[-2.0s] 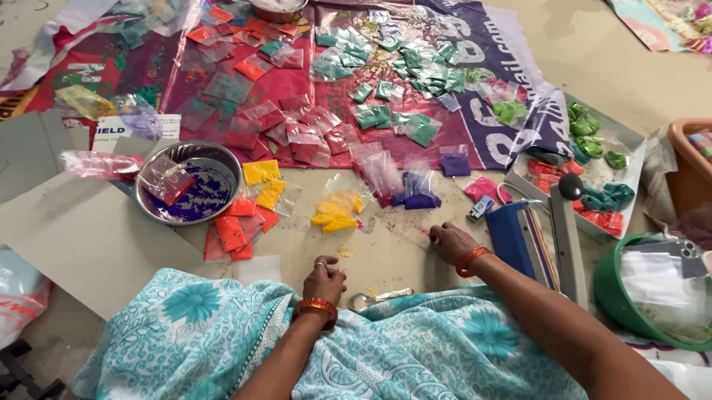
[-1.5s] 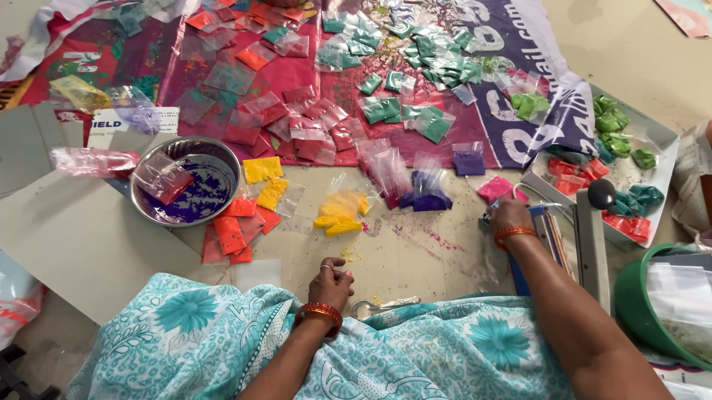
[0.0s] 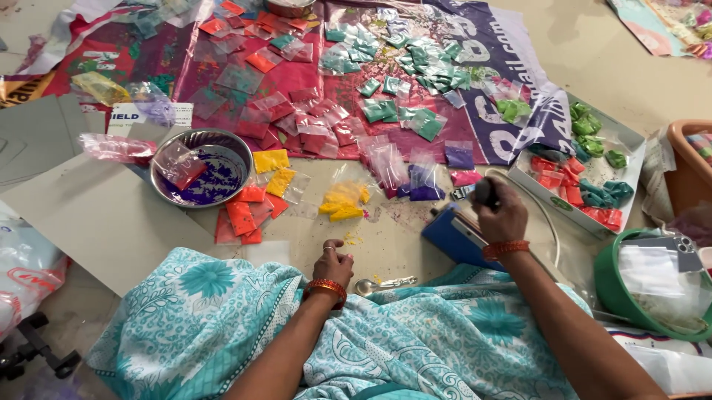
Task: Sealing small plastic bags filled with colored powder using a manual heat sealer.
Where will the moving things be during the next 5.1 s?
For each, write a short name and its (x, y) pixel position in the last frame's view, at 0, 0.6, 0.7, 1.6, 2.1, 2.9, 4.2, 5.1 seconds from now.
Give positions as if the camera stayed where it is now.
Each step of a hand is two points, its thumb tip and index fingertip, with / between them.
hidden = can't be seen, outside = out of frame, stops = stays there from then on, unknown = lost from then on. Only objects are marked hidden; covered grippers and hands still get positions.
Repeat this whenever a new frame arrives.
blue heat sealer: (473, 236) (445, 226) (447, 226) (456, 225) (456, 225) (456, 225) (441, 227) (441, 235)
yellow powder bag: hidden hidden hidden (376, 239) (405, 240) (416, 240) (438, 242) (437, 232)
left hand: (350, 255)/(340, 243) (331, 199)/(314, 194) (332, 200)/(316, 195) (360, 213)/(361, 215) (387, 238)/(387, 229) (402, 222)/(400, 228) (415, 247)/(412, 255) (387, 323)/(375, 319)
right hand: (473, 195)/(489, 178) (391, 199)/(398, 174) (390, 200)/(397, 173) (391, 229)/(391, 225) (412, 223)/(407, 222) (424, 227)/(426, 234) (345, 184)/(359, 157) (414, 199)/(421, 166)

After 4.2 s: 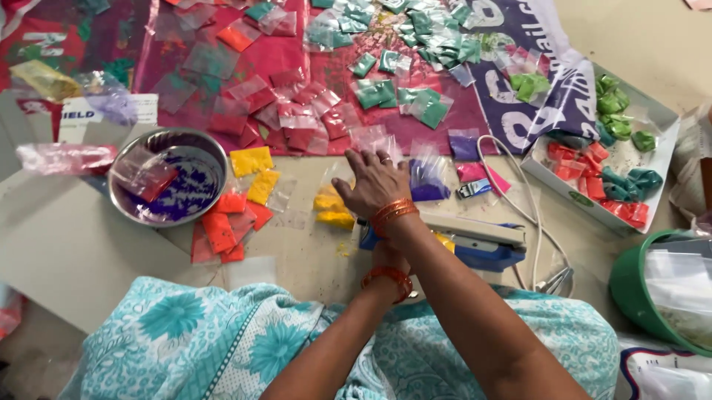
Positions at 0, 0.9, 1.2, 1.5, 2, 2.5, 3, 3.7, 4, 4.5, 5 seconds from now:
blue heat sealer: (447, 239) (447, 249) (444, 225) stops
yellow powder bag: (442, 241) (441, 233) (441, 230) (422, 221) (437, 231) (398, 235) (336, 232) (245, 228) stops
yellow powder bag: hidden hidden hidden hidden hidden hidden hidden (345, 230) (398, 251) (417, 243) (423, 243)
left hand: (416, 244)/(413, 251) (386, 331)/(373, 323) (393, 336)/(381, 325) (382, 248)/(372, 253) (393, 197)/(384, 196) (382, 218)/(378, 218) (277, 194)/(267, 195) (333, 202)/(330, 201) (381, 212)/(378, 215) (401, 220)/(399, 227) (411, 227)/(408, 233)
right hand: (336, 185)/(352, 152) (415, 205)/(424, 167) (473, 252)/(465, 240) (437, 242)/(434, 219) (405, 242)/(401, 210) (441, 222)/(437, 228) (411, 251)/(411, 253) (392, 247)/(398, 241) (412, 232)/(409, 238) (428, 223)/(429, 230) (453, 223)/(457, 228)

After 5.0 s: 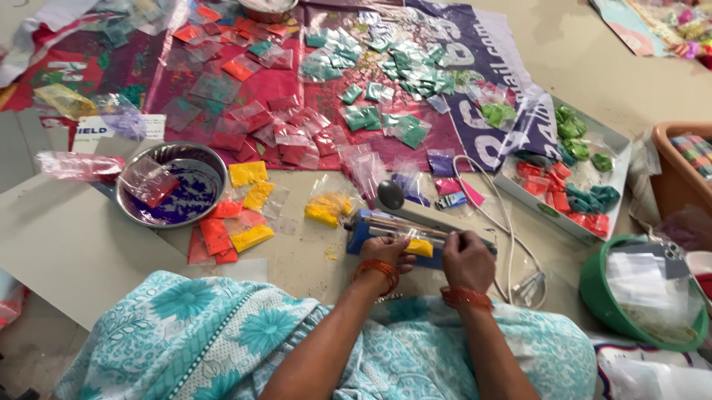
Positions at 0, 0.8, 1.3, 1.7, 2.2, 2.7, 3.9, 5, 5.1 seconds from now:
yellow powder bag: (417, 246) (431, 242) (430, 241) (402, 237) (416, 238) (232, 213) stops
yellow powder bag: hidden hidden hidden hidden hidden hidden (410, 246) (424, 240) (421, 238)
left hand: (407, 236)/(404, 242) (415, 255)/(406, 256) (383, 253)/(385, 256) (374, 234)/(390, 247) (405, 235)/(407, 239) (297, 205)/(270, 186) (394, 221)/(388, 236) (402, 260)/(397, 258) (396, 249)/(397, 256)
right hand: (445, 230)/(449, 236) (334, 187)/(354, 163) (385, 218)/(390, 185) (403, 246)/(413, 224) (437, 240)/(442, 242) (413, 253)/(419, 258) (418, 233)/(422, 239) (332, 191)/(350, 166) (330, 193)/(351, 167)

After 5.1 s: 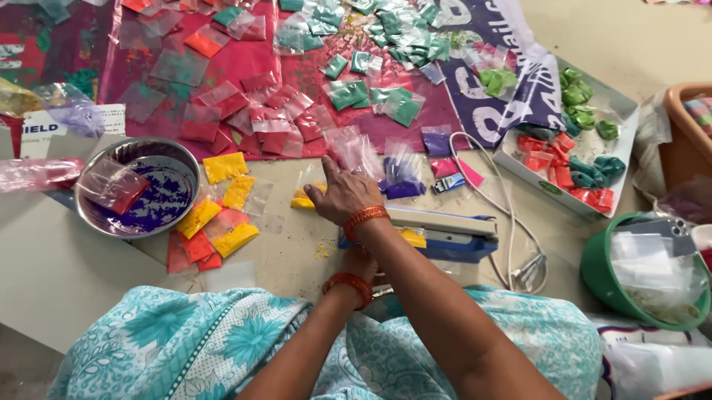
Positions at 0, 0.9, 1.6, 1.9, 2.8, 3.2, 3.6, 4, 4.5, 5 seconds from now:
yellow powder bag: (412, 237) (397, 253) (413, 254) (400, 253) (197, 249) stops
yellow powder bag: hidden hidden hidden hidden (327, 217) (325, 215) (361, 250) (397, 239) (408, 239) (417, 240)
left hand: (387, 243)/(387, 249) (366, 228)/(376, 237) (391, 222)/(399, 233) (375, 230)/(372, 230) (312, 201)/(306, 200) (324, 205)/(314, 202) (355, 228)/(349, 226) (386, 217)/(378, 231) (394, 233)/(394, 238) (395, 241)/(389, 235)
right hand: (307, 189)/(330, 156) (398, 241)/(404, 215) (417, 254)/(420, 234) (458, 241)/(454, 232) (393, 261)/(395, 258) (393, 263)/(396, 259) (381, 241)/(380, 243) (411, 229)/(417, 236) (376, 183)/(394, 168) (312, 193)/(332, 157)

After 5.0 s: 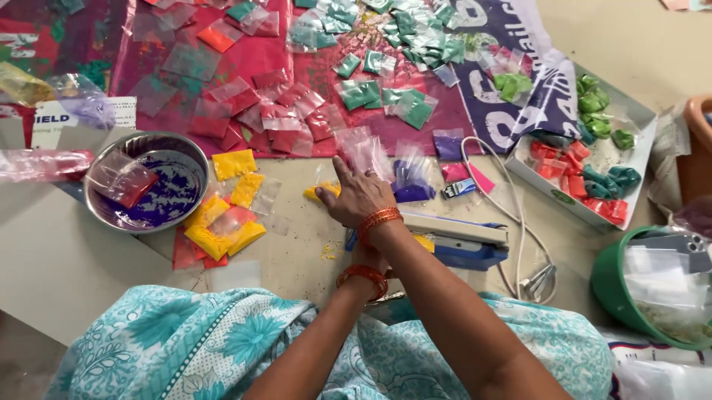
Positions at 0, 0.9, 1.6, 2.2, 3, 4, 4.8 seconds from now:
blue heat sealer: (434, 238) (428, 225) (428, 225) (428, 225) (428, 225) (428, 225) (426, 231)
yellow powder bag: (423, 241) (408, 247) (416, 247) (414, 242) (257, 254) (234, 256) (234, 256)
yellow powder bag: hidden hidden hidden hidden hidden (385, 243) (406, 234)
left hand: (400, 242)/(394, 236) (377, 241)/(382, 248) (404, 226)/(405, 234) (345, 214)/(341, 213) (278, 208)/(269, 199) (382, 217)/(376, 221) (401, 230)/(402, 235)
right hand: (320, 191)/(340, 156) (410, 241)/(418, 219) (440, 235)/(446, 242) (433, 242)/(436, 245) (426, 249)/(429, 250) (401, 229)/(401, 236) (353, 170)/(371, 147)

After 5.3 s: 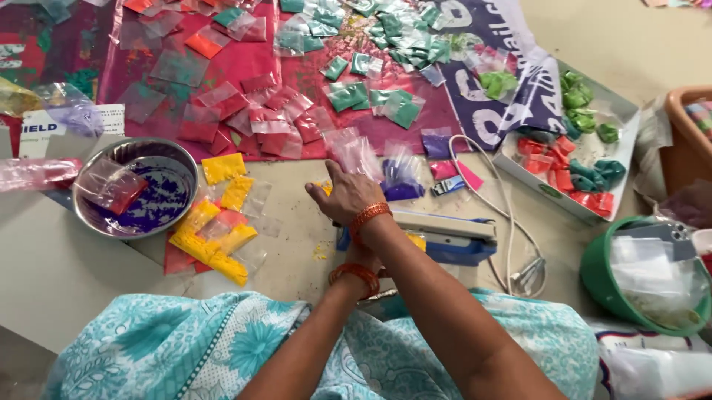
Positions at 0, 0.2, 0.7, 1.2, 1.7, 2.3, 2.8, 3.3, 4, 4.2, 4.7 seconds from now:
blue heat sealer: (423, 234) (424, 231) (425, 243) (425, 243) (425, 243) (425, 243) (425, 243) (425, 243) (425, 243) (425, 243) (430, 247)
yellow powder bag: (415, 240) (415, 230) (407, 234) (408, 243) (411, 253) (238, 273) stops
yellow powder bag: (324, 188) (324, 188) (324, 188) (324, 188) (324, 188) (330, 202) (319, 235) (391, 255) (403, 248) (404, 246) (421, 245)
left hand: (394, 237)/(389, 236) (385, 247)/(385, 250) (378, 235)/(386, 244) (390, 226)/(397, 239) (398, 238)/(387, 236) (325, 182)/(311, 168) (310, 212)/(308, 213) (386, 233)/(384, 234) (390, 236)/(389, 242) (391, 235)/(388, 241) (388, 249)/(385, 257)
right hand: (309, 188)/(332, 161) (320, 175)/(338, 151) (420, 247)/(423, 222) (417, 257)/(425, 239) (440, 242)/(440, 237) (397, 269)/(400, 268) (375, 255)/(381, 247) (405, 239)/(404, 239) (422, 236)/(428, 239) (425, 222)/(436, 219) (320, 206)/(336, 190)

